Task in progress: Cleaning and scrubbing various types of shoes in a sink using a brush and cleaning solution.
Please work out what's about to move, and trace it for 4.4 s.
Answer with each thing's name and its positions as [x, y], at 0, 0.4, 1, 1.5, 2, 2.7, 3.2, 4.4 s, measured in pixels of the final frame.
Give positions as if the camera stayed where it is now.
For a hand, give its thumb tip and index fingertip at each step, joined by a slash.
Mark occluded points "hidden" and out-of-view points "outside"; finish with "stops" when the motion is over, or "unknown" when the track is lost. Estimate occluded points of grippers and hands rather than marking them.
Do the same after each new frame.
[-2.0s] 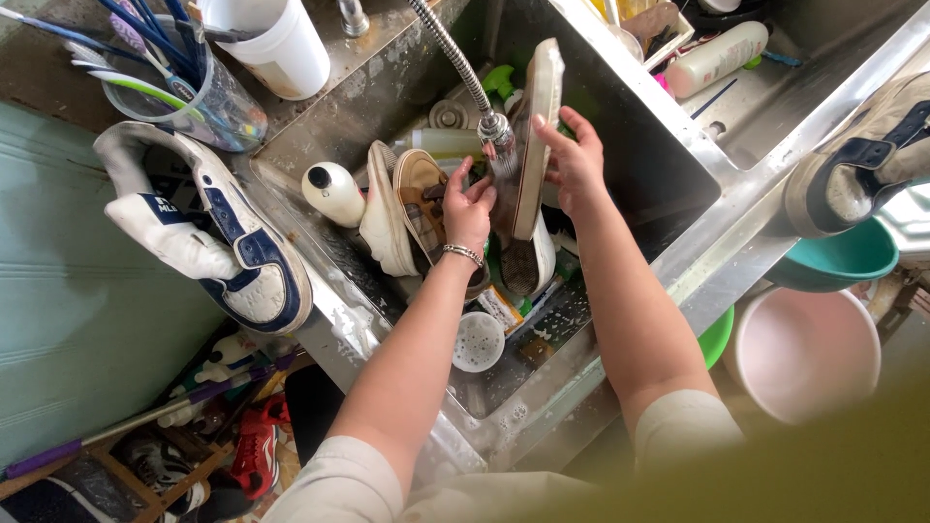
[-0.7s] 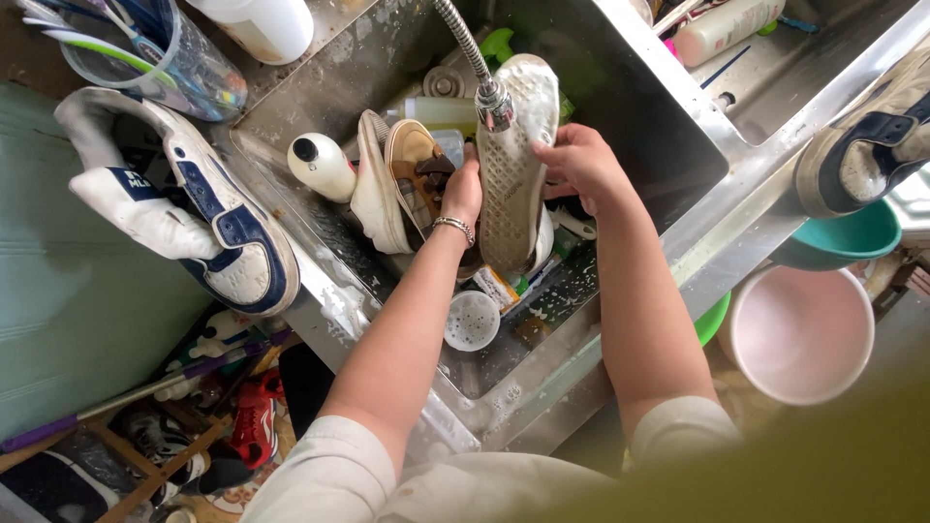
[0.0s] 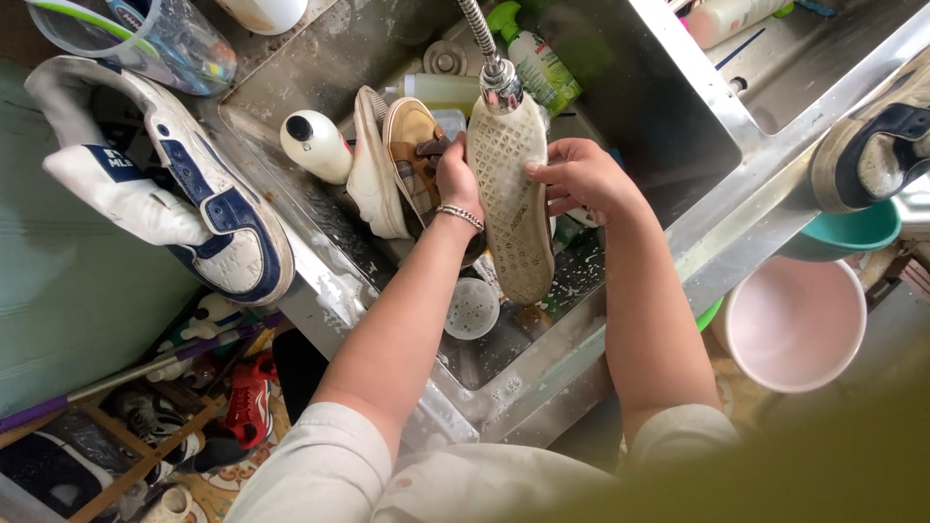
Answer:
tan plaid sneaker: [511, 196] [507, 187] [523, 143] [563, 86] [585, 76] [529, 118] [529, 112] [531, 89]
left hand: [468, 130]/[487, 136] [455, 124]/[475, 128] [484, 127]/[485, 108] [493, 135]/[494, 135] [493, 141]/[503, 127] [517, 128]/[524, 143] [522, 124]/[512, 159] [536, 92]/[517, 129]
right hand: [525, 167]/[533, 165] [520, 156]/[525, 150] [536, 111]/[546, 115] [599, 68]/[597, 78] [641, 54]/[634, 63] [542, 92]/[523, 122] [518, 114]/[525, 113] [516, 91]/[531, 80]

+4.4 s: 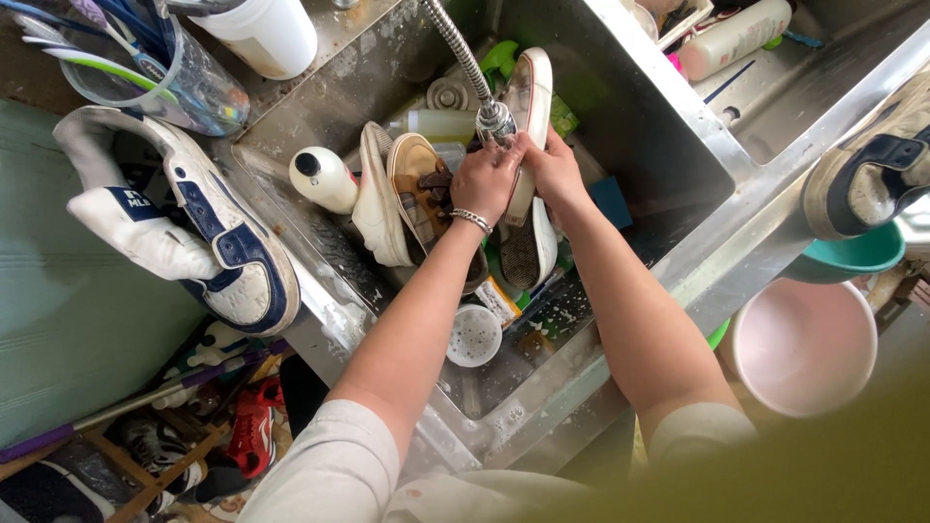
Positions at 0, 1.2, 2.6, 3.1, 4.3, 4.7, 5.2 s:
tan plaid sneaker: [526, 128] [519, 140] [525, 139] [526, 136] [534, 114] [565, 95] [567, 102]
left hand: [530, 132]/[514, 164] [523, 143]/[521, 170] [545, 148]/[514, 162] [546, 155]/[522, 157] [498, 163]/[497, 154] [499, 164]/[502, 161] [518, 176]/[510, 176]
right hand: [511, 129]/[526, 118] [518, 140]/[528, 128] [528, 141]/[529, 144] [535, 129]/[524, 139] [555, 112]/[541, 110] [590, 119]/[595, 98] [586, 150]/[625, 88]

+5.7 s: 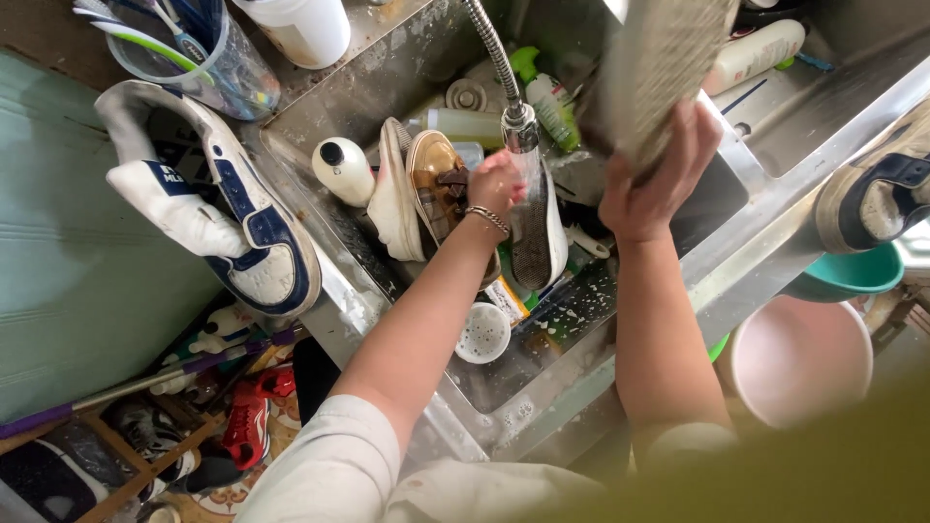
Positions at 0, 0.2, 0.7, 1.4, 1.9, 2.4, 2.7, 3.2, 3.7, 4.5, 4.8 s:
tan plaid sneaker: [657, 70] [630, 114] [537, 192] [529, 176] [522, 169] [528, 161] [528, 159] [541, 147] [524, 150] [528, 141] [534, 144]
left hand: [516, 174]/[514, 154] [517, 174]/[511, 142] [505, 201]/[493, 170] [508, 205]/[489, 151] [502, 195]/[485, 153] [514, 192]/[495, 137] [510, 194]/[497, 134] [513, 195]/[513, 137] [490, 158]/[483, 147] [537, 165]/[502, 135] [521, 153]/[498, 130]
right hand: [620, 153]/[681, 106] [645, 138]/[677, 99] [545, 166]/[545, 177] [522, 164]/[534, 176] [496, 190]/[519, 145] [525, 195]/[534, 160] [544, 186]/[543, 155] [562, 175]/[546, 155] [537, 171]/[532, 164] [527, 158]/[526, 162] [527, 169]/[526, 173]

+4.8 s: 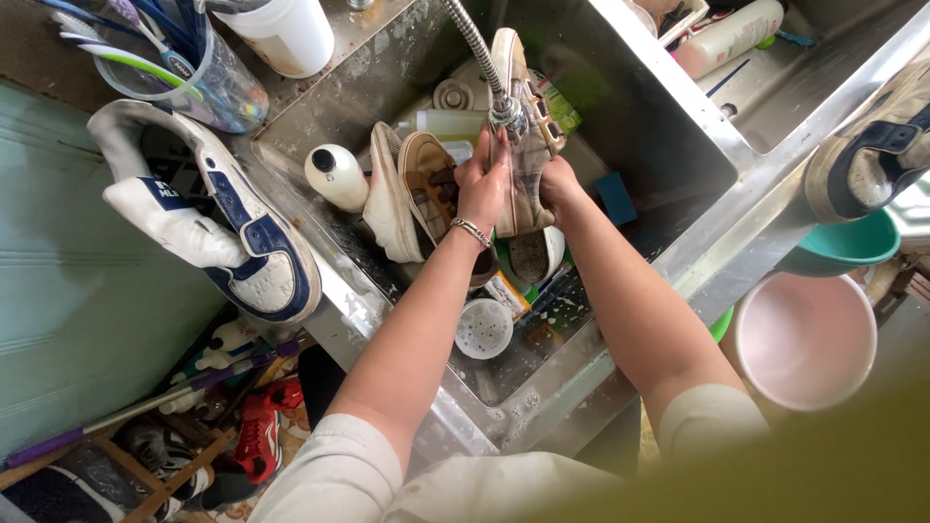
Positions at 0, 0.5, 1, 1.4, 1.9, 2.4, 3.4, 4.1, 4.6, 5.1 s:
tan plaid sneaker: [523, 137] [516, 136] [469, 193] [468, 252] [513, 300] [473, 360] [449, 386] [502, 429] [507, 419] [509, 412]
blue scrub brush: [615, 198] [615, 198] [615, 198] [615, 198] [615, 198] hidden hidden [494, 423] [533, 385] [539, 382]
left hand: [511, 146]/[486, 125] [500, 135]/[478, 120] [470, 213]/[419, 202] [497, 286]/[389, 263] [526, 308]/[504, 273] [504, 351]/[465, 341] [453, 376]/[436, 351] [517, 392]/[499, 381] [528, 400]/[497, 399] [528, 402]/[507, 379]
right hand: [518, 162]/[517, 165] [515, 185]/[513, 188] [509, 212]/[508, 216] [514, 258]/[513, 277] [535, 223]/[547, 235] [583, 195]/[599, 171] [500, 337]/[499, 301] [464, 388]/[494, 385] [529, 336]/[544, 350] [525, 337]/[545, 348]

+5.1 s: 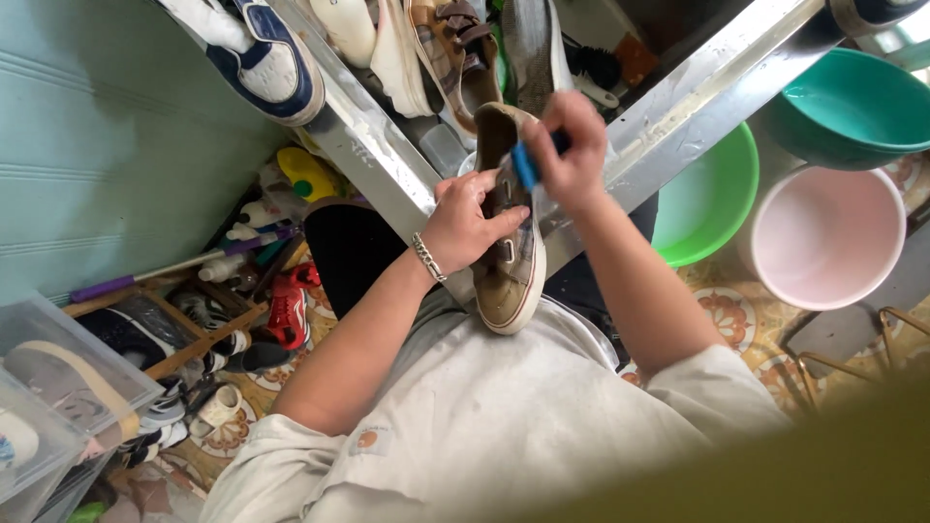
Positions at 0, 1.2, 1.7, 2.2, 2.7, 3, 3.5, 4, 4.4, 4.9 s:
tan plaid sneaker: [509, 225] [500, 236] [462, 168] [478, 122] [467, 142] [501, 197] [493, 207] [482, 224] [486, 212] [475, 232]
blue scrub brush: [533, 158] [525, 154] [542, 70] [569, 89] [597, 109] [615, 122] [580, 156] [538, 191] [579, 158] [528, 199]
left hand: [527, 213]/[509, 196] [515, 215]/[483, 218] [476, 173]/[466, 135] [459, 173]/[476, 152] [429, 166]/[472, 133] [531, 168]/[531, 168] [540, 156]/[543, 153] [539, 165]/[532, 149] [529, 159]/[525, 152] [519, 167]/[529, 157]
right hand: [524, 120]/[544, 140] [519, 116]/[541, 139] [519, 90]/[560, 51] [490, 186]/[483, 168] [521, 134]/[516, 108] [666, 99]/[596, 96] [585, 116]/[600, 143] [543, 144]/[558, 172] [589, 115]/[598, 140] [520, 153]/[541, 178]

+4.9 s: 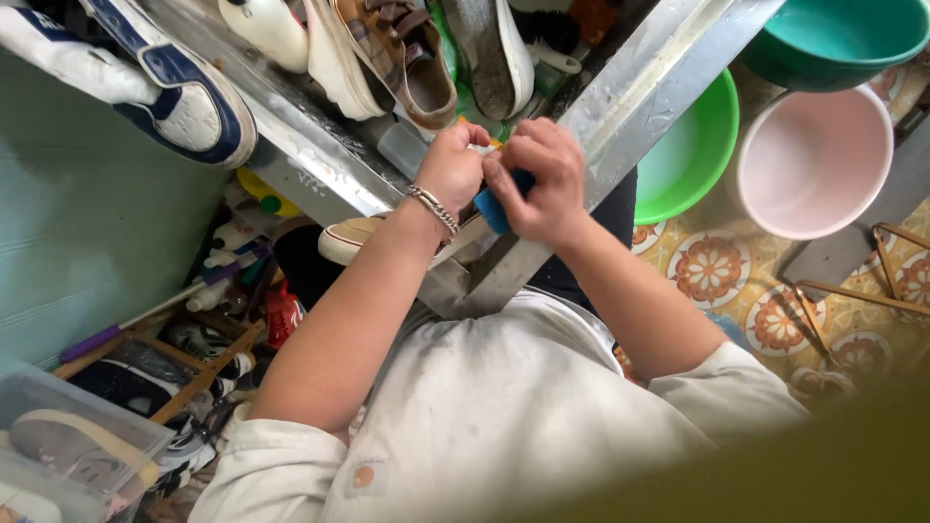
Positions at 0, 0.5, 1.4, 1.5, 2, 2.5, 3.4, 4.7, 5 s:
tan plaid sneaker: [453, 232] [464, 217] [465, 217] [458, 235] [469, 216] [468, 213] [468, 216] [454, 193] [453, 193]
blue scrub brush: [498, 203] [537, 153] [528, 164] [499, 214] [527, 164] [554, 146] [546, 154] [552, 204] [499, 217]
left hand: [488, 157]/[497, 144] [501, 159]/[496, 147] [499, 158]/[493, 146] [497, 159]/[491, 148] [502, 155]/[492, 146] [500, 154]/[491, 145] [496, 158]/[488, 150] [443, 260]/[423, 241] [471, 294]/[453, 248]
right hand: [481, 159]/[508, 179] [540, 108]/[556, 136] [534, 115]/[547, 146] [484, 161]/[509, 194] [532, 122]/[545, 149] [554, 106]/[571, 132] [550, 111]/[563, 138] [562, 154]/[556, 176] [493, 176]/[510, 197]

